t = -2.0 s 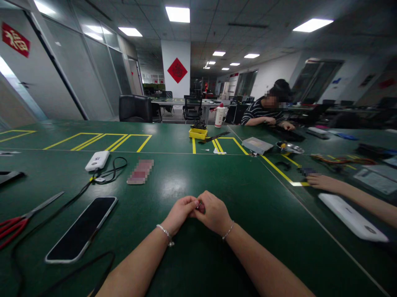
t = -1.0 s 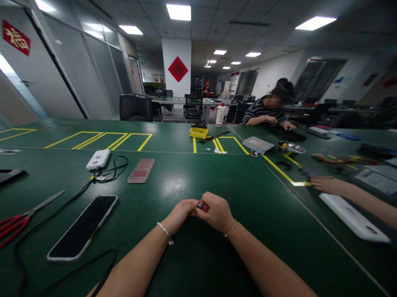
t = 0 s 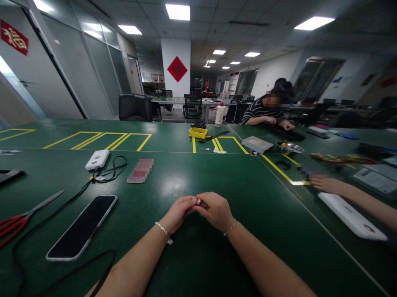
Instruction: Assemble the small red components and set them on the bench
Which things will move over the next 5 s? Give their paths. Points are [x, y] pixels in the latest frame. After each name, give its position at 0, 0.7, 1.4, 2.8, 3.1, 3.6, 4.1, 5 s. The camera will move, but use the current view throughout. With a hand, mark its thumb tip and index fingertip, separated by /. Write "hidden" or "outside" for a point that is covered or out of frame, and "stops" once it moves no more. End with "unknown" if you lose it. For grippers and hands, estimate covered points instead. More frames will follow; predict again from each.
small red plastic piece: [198, 200] [200, 202] [198, 202] [199, 202] [200, 202] [255, 187] [266, 192] [266, 193]
small silver metal piece: [198, 203] [199, 205] [199, 200] [198, 205] [198, 203] [239, 195] [266, 190] [266, 190]
left hand: [198, 201]/[200, 205] [199, 202]/[198, 206] [198, 200]/[203, 204] [198, 201]/[198, 205] [198, 200]/[199, 204] [196, 199]/[194, 201] [193, 197]/[194, 202] [191, 195]/[195, 189]
right hand: [194, 208]/[197, 202] [195, 207]/[199, 204] [196, 207]/[194, 197] [197, 207]/[200, 206] [197, 206]/[200, 205] [249, 187]/[252, 184] [263, 189]/[269, 188] [208, 202]/[207, 190]

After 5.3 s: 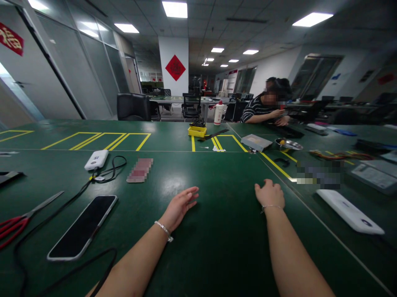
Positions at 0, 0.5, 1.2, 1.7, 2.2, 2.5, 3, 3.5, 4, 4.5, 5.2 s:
small red plastic piece: [265, 189] [265, 189] [265, 189] [258, 187] [253, 185] [215, 188] [205, 193] [204, 194] [199, 197] stops
small silver metal piece: [255, 188] [236, 190] [205, 193] [195, 196] [196, 197] [196, 197] [197, 197] [199, 199] stops
left hand: [192, 194]/[197, 189] [193, 195]/[198, 191] [195, 196]/[199, 194] [195, 197]/[195, 193] [196, 198]/[197, 193] [197, 199]/[198, 194] [197, 199]/[198, 195] [200, 202]/[200, 200] [200, 203]/[202, 202] [200, 201]/[201, 201] [199, 200]/[198, 200]
right hand: [256, 184]/[264, 181] [262, 188]/[263, 189] [207, 194]/[206, 192] [243, 183]/[244, 176] [249, 188]/[248, 187] [217, 190]/[216, 187] [207, 197]/[207, 192] [206, 195]/[205, 192] [201, 200]/[201, 197] [201, 199]/[198, 196] [197, 203]/[196, 199]

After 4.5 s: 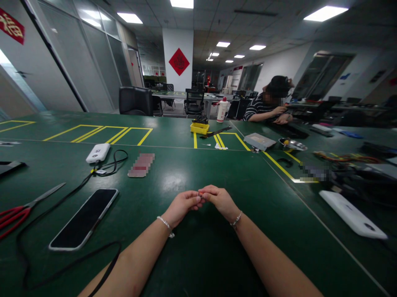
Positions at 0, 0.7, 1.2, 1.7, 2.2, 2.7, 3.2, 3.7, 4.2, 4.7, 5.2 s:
right hand: [202, 196]/[199, 193] [199, 201]/[197, 197] [198, 203]/[198, 198] [198, 203]/[200, 200] [199, 201]/[204, 203] [198, 203]/[203, 201] [200, 201]/[204, 202] [197, 204]/[200, 200] [199, 203]/[203, 203] [198, 204]/[204, 203] [197, 203]/[197, 194]

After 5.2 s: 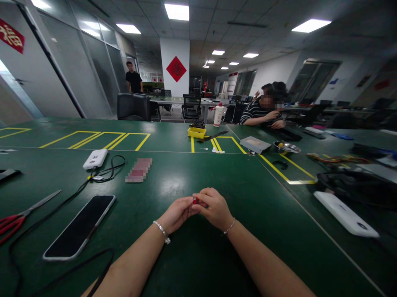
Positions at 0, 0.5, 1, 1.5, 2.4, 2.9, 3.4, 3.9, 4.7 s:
right hand: [193, 207]/[194, 197] [195, 206]/[195, 201] [197, 206]/[198, 205] [193, 206]/[196, 203] [194, 208]/[194, 201] [194, 207]/[197, 203] [193, 207]/[196, 201] [195, 207]/[197, 202] [192, 208]/[194, 199]

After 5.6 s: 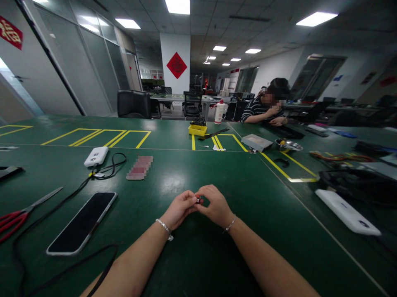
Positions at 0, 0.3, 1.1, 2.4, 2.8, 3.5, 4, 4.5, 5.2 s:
small red plastic piece: [198, 197] [199, 198] [255, 184] hidden [261, 185] [260, 189] [260, 189] [242, 190] [210, 191]
left hand: [197, 198]/[195, 200] [197, 198]/[195, 201] [197, 199]/[194, 196] [193, 197]/[195, 189] [193, 196]/[196, 192] [195, 198]/[200, 192] [196, 197]/[199, 194] [195, 198]/[198, 192] [198, 200]/[199, 197]
right hand: [197, 203]/[196, 198] [196, 204]/[197, 199] [248, 182]/[251, 182] [236, 185]/[238, 180] [258, 187]/[259, 186] [237, 184]/[236, 183] [202, 196]/[200, 187] [257, 189]/[255, 188] [209, 192]/[207, 189]

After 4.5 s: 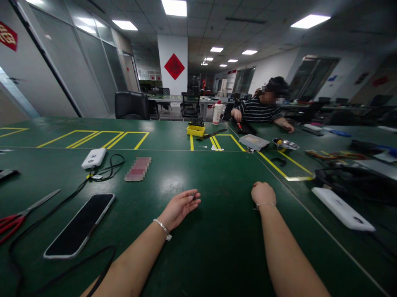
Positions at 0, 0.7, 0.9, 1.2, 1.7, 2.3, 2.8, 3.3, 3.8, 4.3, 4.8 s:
small red plastic piece: [240, 189] [207, 190] [204, 194] [201, 196] [198, 196] [195, 195] [196, 197] [197, 196] [199, 198] [194, 199] [197, 201]
left hand: [193, 198]/[196, 192] [196, 200]/[197, 197] [197, 201]/[198, 198] [199, 202]/[199, 200] [197, 199]/[197, 198] [195, 195]/[196, 195] [195, 196]/[195, 197] [196, 197]/[197, 199] [200, 199]/[199, 201] [194, 197]/[198, 197] [196, 198]/[196, 201]
right hand: [254, 188]/[252, 187] [207, 192]/[205, 188] [203, 196]/[202, 192] [200, 198]/[203, 194] [197, 195]/[195, 195] [196, 197]/[192, 191] [196, 203]/[193, 196] [197, 202]/[196, 197] [196, 203]/[200, 202] [192, 204]/[194, 197] [195, 203]/[197, 202]

